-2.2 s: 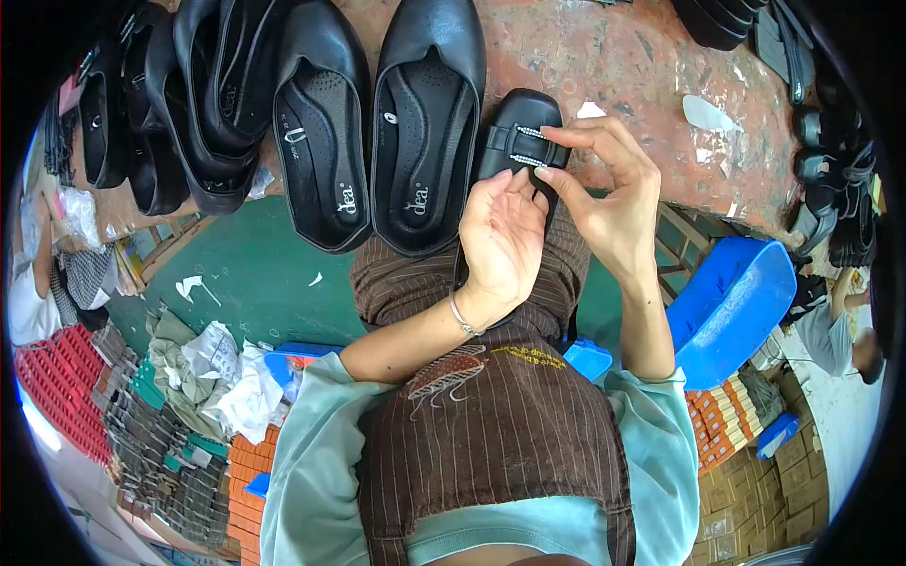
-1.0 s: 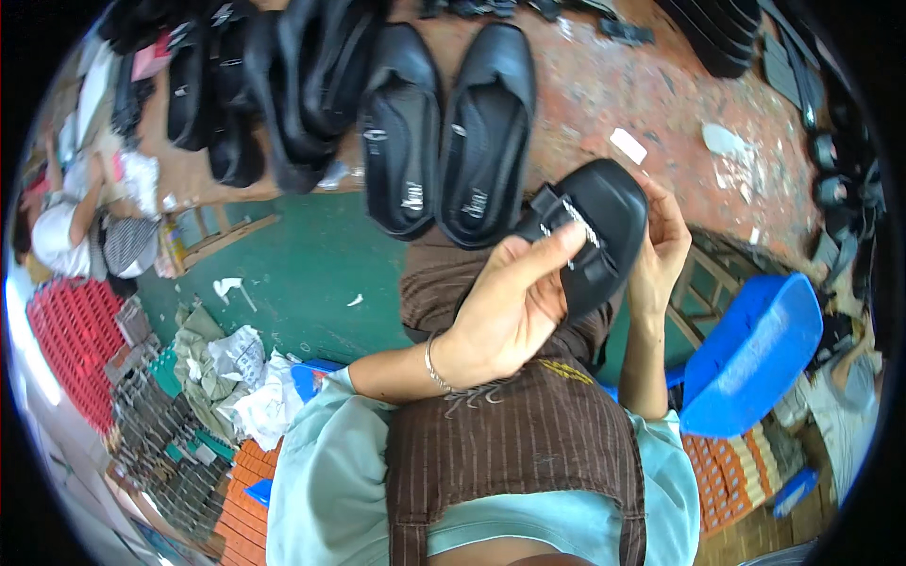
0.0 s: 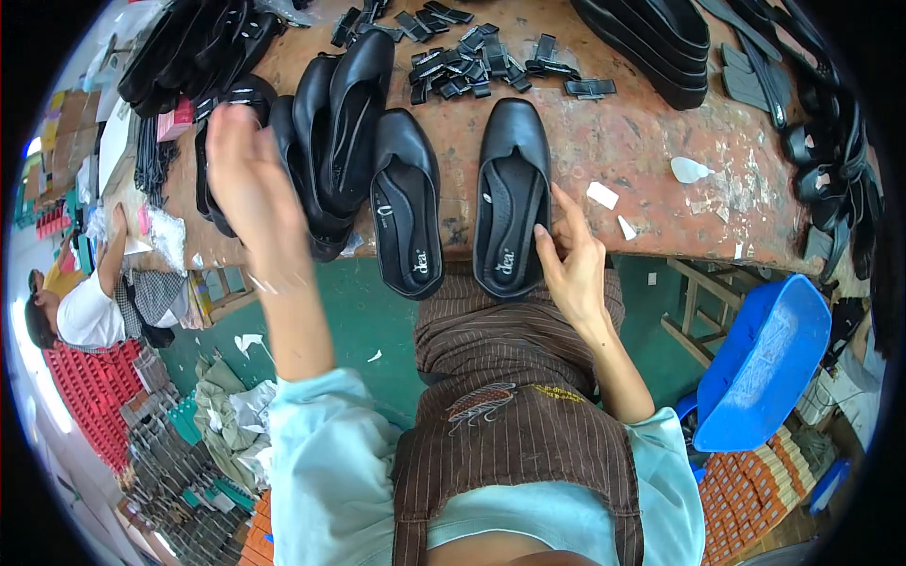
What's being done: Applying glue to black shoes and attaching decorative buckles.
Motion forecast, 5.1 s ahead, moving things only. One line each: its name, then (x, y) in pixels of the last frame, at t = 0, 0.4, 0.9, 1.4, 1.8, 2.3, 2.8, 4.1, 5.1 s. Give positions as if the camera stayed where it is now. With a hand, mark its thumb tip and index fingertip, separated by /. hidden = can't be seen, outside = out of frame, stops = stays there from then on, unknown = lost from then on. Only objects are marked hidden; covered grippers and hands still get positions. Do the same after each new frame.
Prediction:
black flat shoe: (512, 198) (508, 182) (516, 250) (509, 246) (506, 244) (505, 245) (506, 245) (515, 244) (507, 248)
small white glue bottle: (691, 170) (691, 170) (691, 181) (566, 243) (559, 241) (556, 239) (556, 240) (699, 163) (686, 166)
black bow with rhinestone buckle: (590, 88) (590, 88) (590, 88) (590, 88) (590, 88) (590, 88) (590, 88) (590, 88) (591, 144)
left hand: (236, 113)/(229, 105) (497, 168)/(504, 157) (520, 267)/(500, 268) (507, 243)/(521, 236) (507, 246)/(521, 233) (506, 246)/(522, 233) (508, 245)/(522, 234) (509, 244)/(521, 236) (499, 247)/(511, 243)
right hand: (547, 234)/(558, 193) (683, 191)/(708, 182) (676, 173)/(680, 168) (564, 257)/(572, 231) (558, 253)/(573, 240) (557, 251)/(575, 244) (560, 251)/(579, 246) (690, 164)/(697, 154) (601, 156)/(605, 138)

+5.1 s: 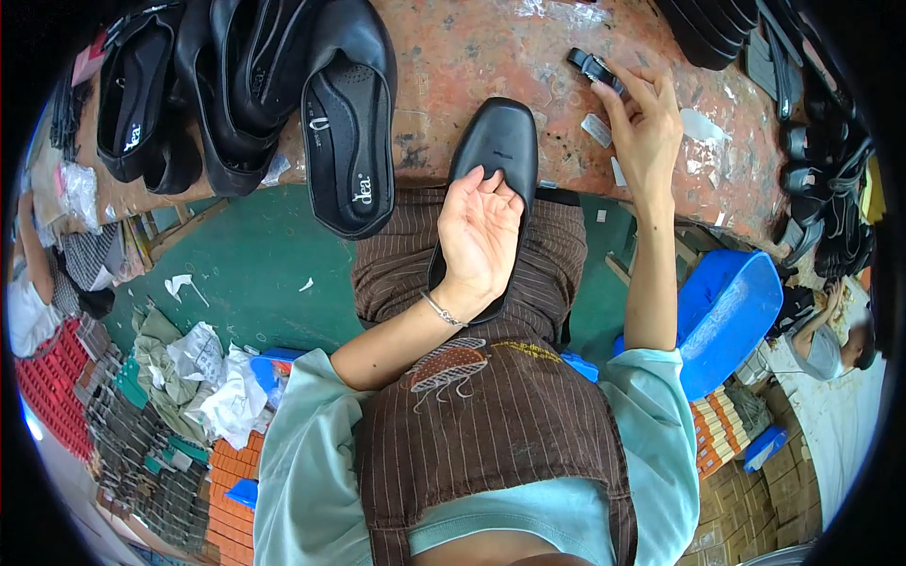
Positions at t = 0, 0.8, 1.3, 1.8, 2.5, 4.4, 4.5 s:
black flat shoe: (491, 177) (490, 177) (484, 177) (483, 178) (499, 181) (90, 101) (90, 101)
black flat shoe: (348, 120) (348, 120) (348, 120) (348, 120) (348, 120) (462, 173) (461, 174)
small white glue bottle: (701, 126) (701, 126) (701, 126) (701, 126) (701, 126) (547, 170) (539, 170)
black bow with rhinestone buckle: (596, 71) (506, 147) (490, 154) (487, 160) (513, 173) hidden hidden
left hand: (466, 171)/(483, 168) (465, 169)/(496, 146) (488, 155)/(506, 149) (471, 153)/(503, 145) (445, 174)/(504, 154) (474, 189)/(457, 191) (474, 186)/(459, 188)
right hand: (603, 86)/(611, 69) (521, 172)/(523, 130) (517, 186)/(520, 138) (521, 197)/(531, 157) (516, 200)/(540, 166) (541, 180)/(548, 158) (537, 182)/(544, 159)

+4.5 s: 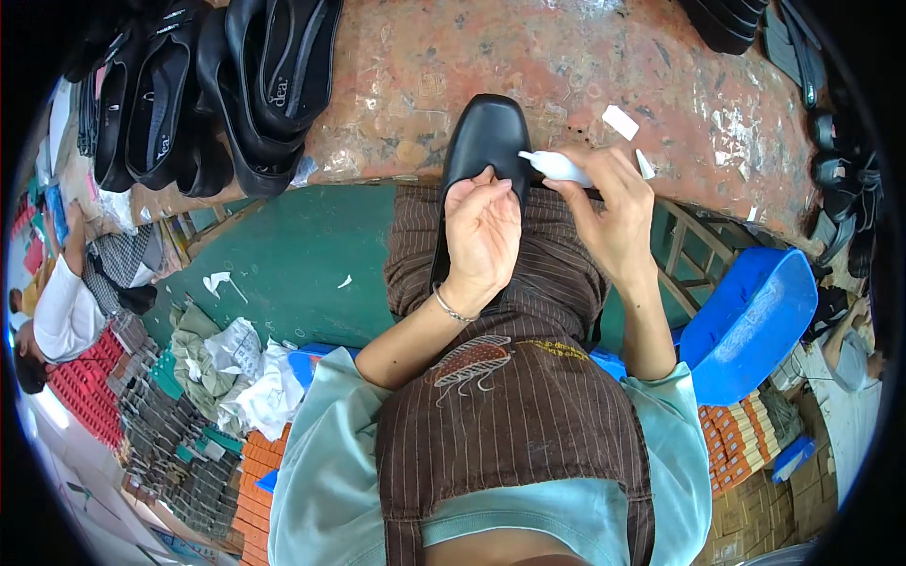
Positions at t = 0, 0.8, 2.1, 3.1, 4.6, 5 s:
small white glue bottle: (558, 167) (532, 169) (541, 171) (707, 88) stops
black bow with rhinestone buckle: hidden hidden hidden outside (493, 148) (476, 147)
left hand: (496, 185)/(480, 187) (500, 177)/(490, 177) (500, 178)/(490, 178) (476, 177)/(478, 176) (460, 156)/(491, 134) (471, 138)/(485, 126)
right hand: (559, 179)/(564, 156) (540, 181)/(552, 164) (551, 184)/(570, 179) (615, 22)/outside (520, 169)/(524, 136) (533, 171)/(538, 125)

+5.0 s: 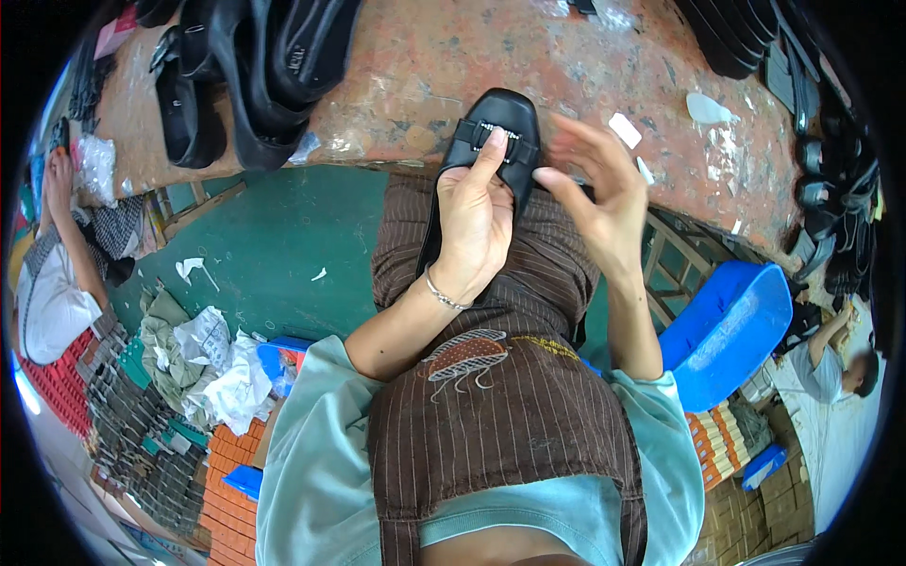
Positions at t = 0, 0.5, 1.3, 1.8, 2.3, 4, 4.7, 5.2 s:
black flat shoe: (487, 170) (181, 211) (161, 91) stops
black flat shoe: (314, 40) (314, 40) (517, 111) (504, 134) (497, 171) stops
small white glue bottle: (708, 109) (708, 109) (708, 109) (708, 109) (714, 123) (551, 158) stops
black bow with rhinestone buckle: (495, 141) (324, 63) (137, 41) stops
left hand: (490, 133)/(503, 123) (115, 260)/(108, 199) (483, 151)/(492, 83) (508, 122)/(502, 85) (466, 151)/(492, 153) (502, 160)/(506, 150) stops
right hand: (547, 171)/(556, 128) (472, 105)/(463, 88) (467, 238)/(472, 230) (661, 180)/(680, 173) (691, 116)/(695, 116) (559, 175)/(571, 163) (562, 174)/(574, 165) (564, 174)/(578, 167)

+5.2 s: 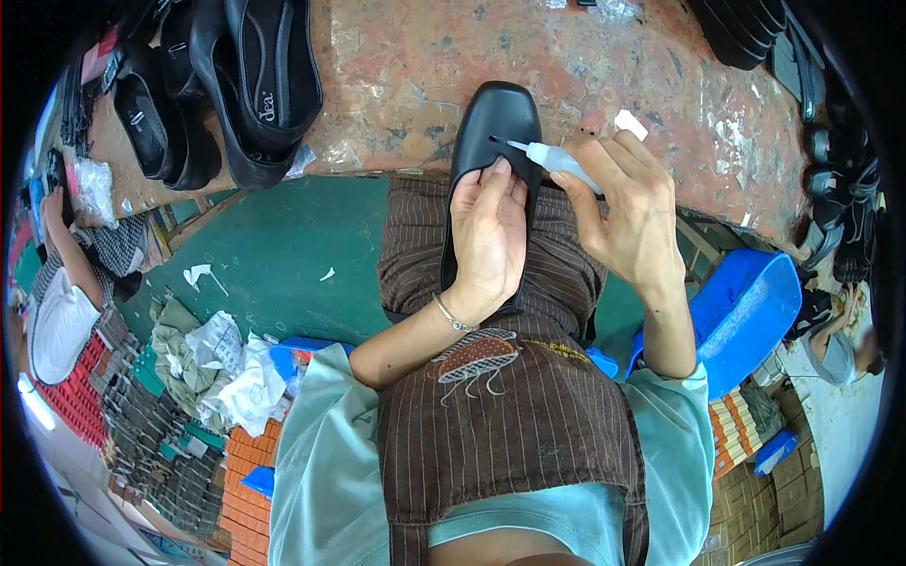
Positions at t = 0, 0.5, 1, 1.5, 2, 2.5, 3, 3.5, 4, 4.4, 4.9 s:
black flat shoe: (494, 166) (497, 168) (493, 168) (495, 166) (499, 166) (501, 163) (499, 164) (497, 164) (496, 165) (498, 165) (484, 183)
small white glue bottle: (558, 160) (704, 99) (709, 90) stops
black bow with rhinestone buckle: outside outside outside (596, 51) (602, 57) (553, 93) (570, 97) (578, 104) (505, 136) (501, 135) (452, 176)
left hand: (498, 161)/(503, 153) (501, 169)/(498, 170) (492, 168)/(490, 172) (492, 168)/(493, 170) (471, 155)/(489, 158) (471, 154)/(492, 157) (471, 154)/(491, 155) (471, 155)/(492, 155) (463, 155)/(503, 133) (469, 157)/(508, 131) (444, 163)/(476, 143)
right hand: (566, 174)/(580, 167) (687, 100)/(693, 87) (639, 86)/(675, 59) (626, 81)/(623, 63) (617, 75)/(623, 48) (580, 114)/(579, 100) (565, 118)/(579, 92) (608, 122)/(599, 93) (526, 157)/(526, 119) (519, 154)/(516, 117) (592, 122)/(585, 85)

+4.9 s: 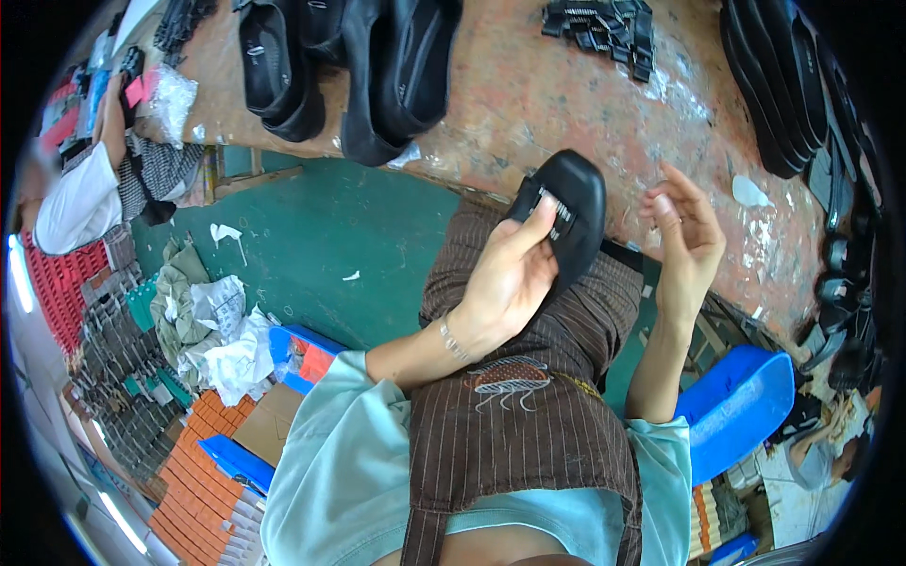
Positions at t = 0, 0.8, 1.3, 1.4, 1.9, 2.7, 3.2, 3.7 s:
black flat shoe: (559, 226) (253, 32) stops
black flat shoe: (420, 59) (625, 137) (583, 217) (588, 215) (570, 220) (571, 213) stops
small white glue bottle: (750, 192) (750, 192) (750, 192) (750, 192) (743, 194) (619, 217) stops
black bow with rhinestone buckle: (549, 209) outside stops
left hand: (544, 197)/(570, 190) (487, 94)/(519, 65) (570, 194)/(585, 178) (582, 199)/(592, 176) (561, 202)/(568, 204) (587, 217)/(585, 201) stops
right hand: (658, 199)/(659, 168) (544, 283)/(551, 271) (638, 273)/(650, 276) (726, 231)/(740, 236) (728, 192)/(737, 195) (621, 230)/(630, 214) (621, 228)/(630, 212) (622, 225)/(633, 221)

